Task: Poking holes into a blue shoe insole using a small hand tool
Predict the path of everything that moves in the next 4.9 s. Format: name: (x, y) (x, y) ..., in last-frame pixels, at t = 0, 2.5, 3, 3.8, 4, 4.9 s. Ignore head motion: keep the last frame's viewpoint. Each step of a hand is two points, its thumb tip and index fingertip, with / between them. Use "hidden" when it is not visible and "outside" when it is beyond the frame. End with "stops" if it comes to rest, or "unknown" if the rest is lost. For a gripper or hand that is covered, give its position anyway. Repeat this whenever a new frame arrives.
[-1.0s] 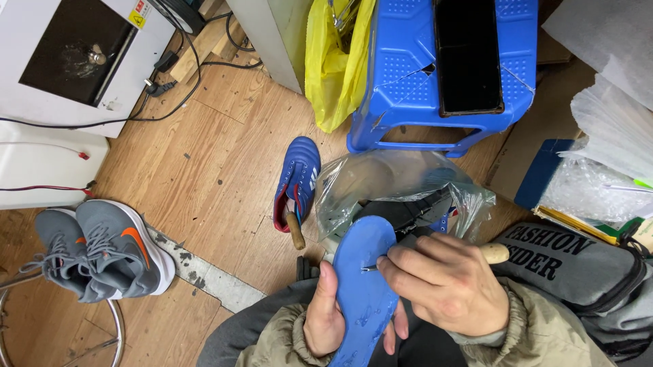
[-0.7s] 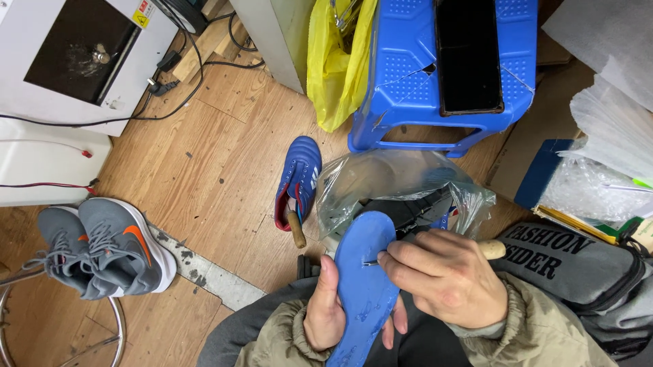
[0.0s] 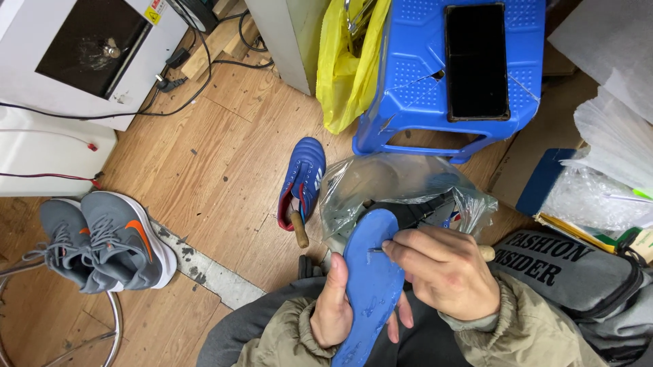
awl with pale wooden handle: (432, 252) (435, 261) (459, 239) (460, 253) (458, 250) (457, 248)
left hand: (327, 257)/(401, 262) (333, 267)/(398, 254) (330, 271)/(399, 259) (318, 260)/(378, 236) (318, 264)/(380, 237) (324, 267)/(390, 253)
right hand: (402, 264)/(384, 248) (402, 281)/(386, 263) (437, 231)/(433, 229) (432, 263)/(410, 252) (431, 263)/(409, 249) (428, 257)/(410, 244)

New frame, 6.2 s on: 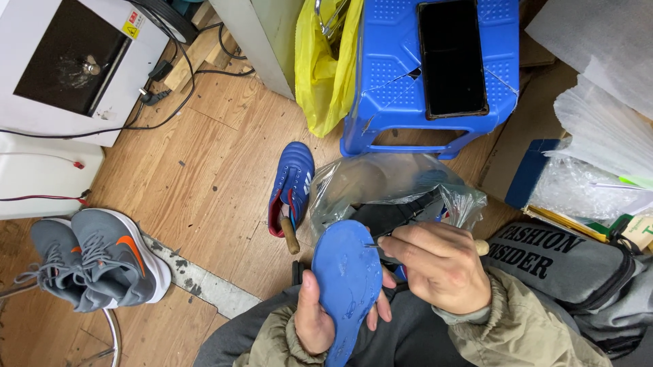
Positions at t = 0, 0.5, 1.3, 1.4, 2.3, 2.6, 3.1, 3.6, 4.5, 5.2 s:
blue shoe insole: (347, 292) (350, 292) (353, 291) (352, 291) (292, 250) (305, 253) (371, 292) (363, 283) stops
awl with pale wooden handle: (426, 247) (433, 239) (436, 242) (434, 247) (389, 296) (427, 257) (454, 229) (441, 233) (432, 249) (437, 251)
left hand: (304, 273)/(372, 253) (307, 275)/(378, 256) (311, 266)/(378, 251) (309, 265)/(378, 251) (232, 248)/(280, 200) (206, 260)/(267, 201) (337, 307)/(390, 247) (332, 296)/(378, 235) (337, 297)/(378, 235) (335, 302)/(376, 232)
right hand: (404, 254)/(383, 247) (409, 255)/(387, 243) (409, 255)/(388, 244) (412, 261)/(387, 251) (365, 311)/(365, 312) (404, 271)/(403, 274) (430, 242)/(429, 241) (410, 254)/(391, 238) (392, 268)/(381, 250) (394, 266)/(383, 248)

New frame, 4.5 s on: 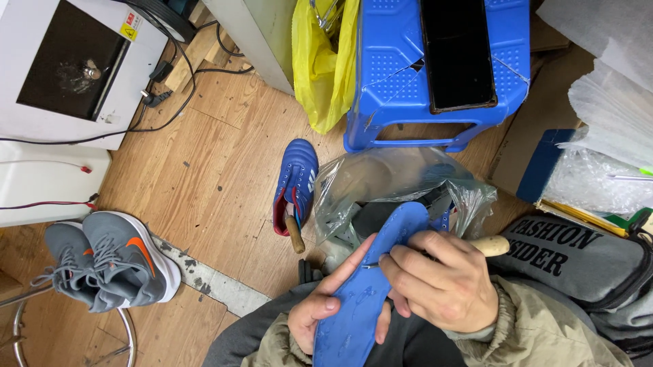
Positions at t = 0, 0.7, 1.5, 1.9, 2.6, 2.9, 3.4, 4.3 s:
awl with pale wooden handle: (436, 255) (441, 256) (434, 265) (443, 254) (430, 267) (432, 264) (424, 271) (431, 268)
right hand: (394, 275)/(382, 257) (397, 273)/(384, 255) (394, 276)/(381, 256) (405, 262)/(389, 245) (379, 278)/(376, 260) (381, 277)/(376, 257) (375, 285)/(370, 264) (380, 275)/(377, 257)

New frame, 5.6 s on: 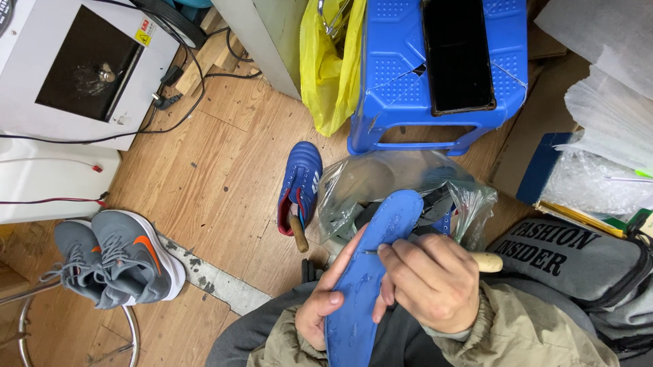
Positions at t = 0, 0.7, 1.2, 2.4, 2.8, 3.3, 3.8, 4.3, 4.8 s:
awl with pale wooden handle: (431, 257) (439, 250) (439, 249) (420, 258) stops
right hand: (377, 264)/(381, 249) (389, 261)/(382, 248) (399, 261)/(384, 244) (374, 269)/(374, 250) (363, 273)/(368, 254) (373, 269)/(374, 252) (373, 269)/(371, 251) stops

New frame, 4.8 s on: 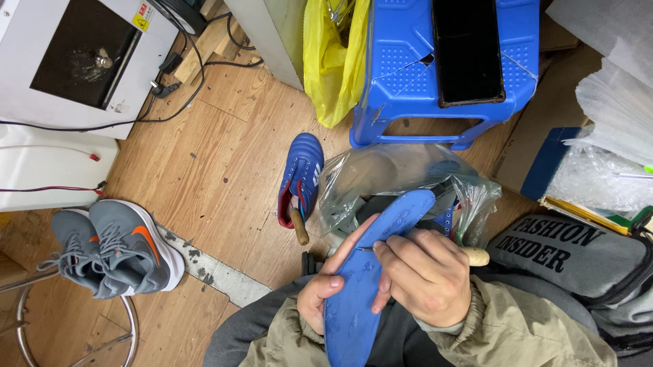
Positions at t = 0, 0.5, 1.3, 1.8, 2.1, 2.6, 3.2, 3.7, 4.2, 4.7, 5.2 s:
right hand: (373, 265)/(374, 248) (376, 266)/(375, 248) (372, 266)/(373, 248) (369, 270)/(369, 252) (366, 270)/(370, 252) (368, 273)/(368, 253) (363, 276)/(364, 256) (358, 283)/(363, 260) (369, 269)/(368, 252) (369, 273)/(369, 252) (378, 259)/(376, 243)

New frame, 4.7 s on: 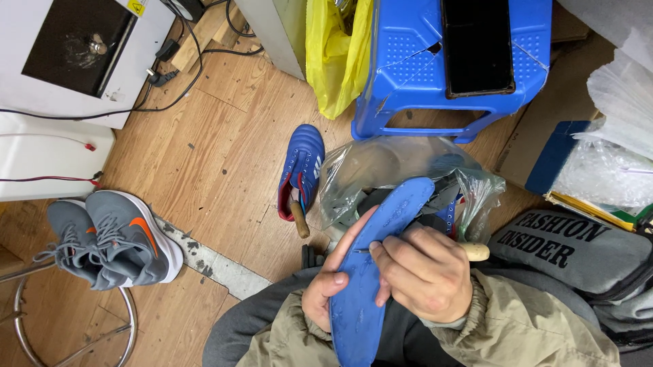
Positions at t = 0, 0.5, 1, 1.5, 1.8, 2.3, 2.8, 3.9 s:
blue shoe insole: (364, 270) (369, 269) (368, 267) (372, 266) (376, 265) (377, 268) (378, 264) (373, 265)
awl with pale wooden handle: (422, 252) (433, 249) (439, 248) (444, 245) (454, 234) (461, 236) (459, 243) (448, 238)
left hand: (341, 282)/(379, 212) (344, 281)/(379, 210) (347, 285)/(380, 210) (349, 285)/(382, 211) (354, 284)/(385, 211) (361, 292)/(387, 207) (362, 288)/(387, 206) (352, 284)/(382, 206)
right hand: (371, 269)/(372, 248) (381, 256)/(379, 239) (382, 248)/(384, 234) (385, 247)/(388, 232) (402, 234)/(399, 220) (409, 235)/(405, 216) (411, 237)/(405, 220) (395, 247)/(390, 228)

